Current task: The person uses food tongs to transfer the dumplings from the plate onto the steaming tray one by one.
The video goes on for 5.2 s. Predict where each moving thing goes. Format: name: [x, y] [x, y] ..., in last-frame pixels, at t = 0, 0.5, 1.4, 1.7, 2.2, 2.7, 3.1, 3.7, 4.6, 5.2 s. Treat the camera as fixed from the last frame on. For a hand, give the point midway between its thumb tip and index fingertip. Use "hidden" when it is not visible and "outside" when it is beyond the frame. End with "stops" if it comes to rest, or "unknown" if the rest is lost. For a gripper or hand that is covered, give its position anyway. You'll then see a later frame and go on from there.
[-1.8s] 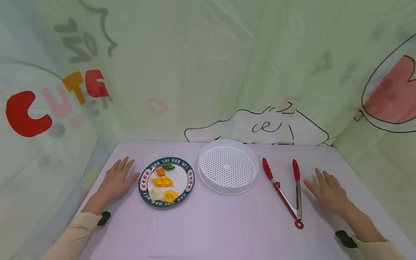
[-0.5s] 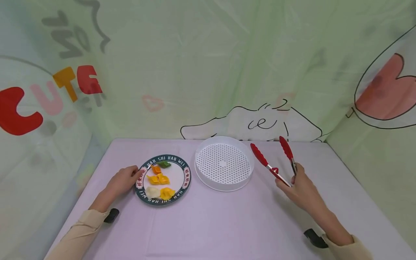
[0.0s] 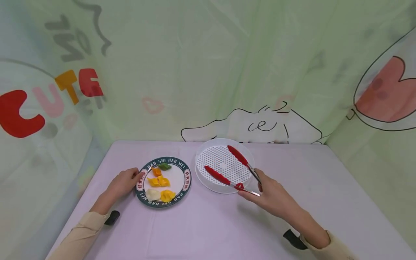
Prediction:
red and steel food tongs: [246, 181] [209, 195] [193, 195] [194, 195] [210, 181] [232, 170] [232, 172] [234, 165] [188, 169] [186, 171]
yellow dumpling: [167, 196] [167, 196] [167, 192] [167, 191] [181, 170] [209, 161] [209, 164] stops
right hand: [255, 182] [221, 199] [206, 200] [208, 200] [223, 185] [244, 177] [244, 179] [246, 169] [200, 172] [198, 174]

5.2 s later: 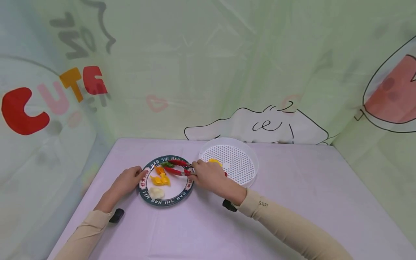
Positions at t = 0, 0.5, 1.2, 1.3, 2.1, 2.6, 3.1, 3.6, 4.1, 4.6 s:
red and steel food tongs: [188, 170] [202, 165] [240, 164] [241, 165] [245, 168] [247, 161] [208, 177] [190, 199] [188, 197] [187, 197]
green dumpling: [168, 165] [176, 157] [217, 152] [220, 153] [223, 159] stops
right hand: [201, 174] [214, 169] [251, 170] [254, 171] [258, 175] [259, 166] [219, 179] [200, 203] stops

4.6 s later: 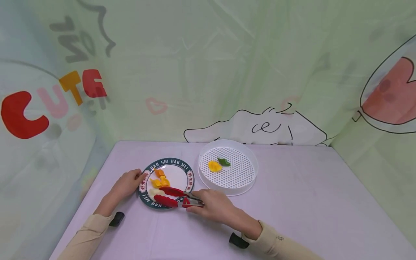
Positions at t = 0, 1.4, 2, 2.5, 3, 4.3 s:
red and steel food tongs: [187, 199] [209, 187] [235, 177] [252, 164] [252, 163] [258, 167]
white dumpling: [156, 193] [177, 174] [203, 159] [229, 147] [228, 153] [232, 155]
right hand: [198, 203] [220, 192] [246, 179] [264, 170] [264, 172] [268, 173]

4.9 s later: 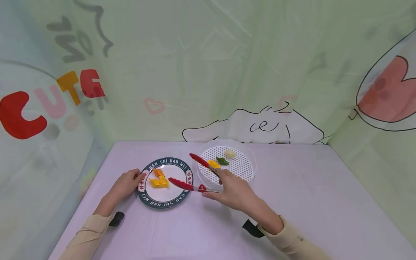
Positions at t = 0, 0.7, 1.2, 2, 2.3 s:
red and steel food tongs: [208, 180] [184, 191] [185, 190] [188, 189] [194, 184]
yellow dumpling: [164, 182] [164, 182] [164, 183] [170, 180] [175, 173]
right hand: [218, 182] [196, 194] [197, 194] [201, 194] [206, 188]

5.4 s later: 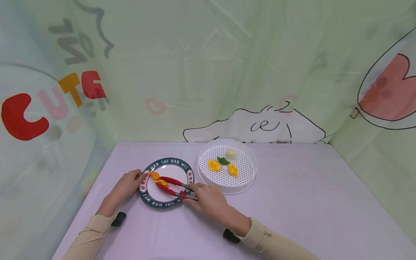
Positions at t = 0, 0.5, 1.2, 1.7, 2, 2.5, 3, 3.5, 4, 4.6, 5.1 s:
red and steel food tongs: [184, 191] [189, 188] [235, 176] [239, 180] [239, 178] [214, 179] [188, 192] [179, 188] [177, 183] [183, 180] [219, 170]
yellow dumpling: [162, 183] [166, 179] [213, 166] [219, 175] stops
orange dumpling: [155, 176] [155, 176] [155, 176] [155, 176] [155, 176] [155, 176] [155, 176] [155, 176] [156, 175] [159, 170] [194, 155]
right hand: [196, 194] [201, 193] [247, 180] [250, 184] [252, 183] [225, 181] [199, 195] [191, 189] [188, 189] [194, 184] [231, 175]

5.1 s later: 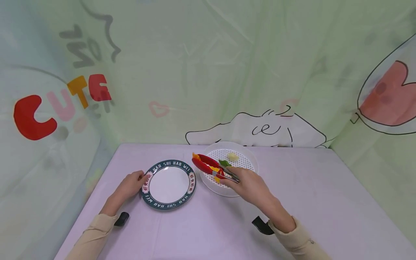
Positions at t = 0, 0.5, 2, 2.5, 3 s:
red and steel food tongs: [221, 172] [232, 179] [232, 166] [190, 202] [190, 200]
orange dumpling: [196, 157] [208, 171] [211, 175] stops
right hand: [232, 177] [244, 184] [243, 171] [201, 204] [202, 206]

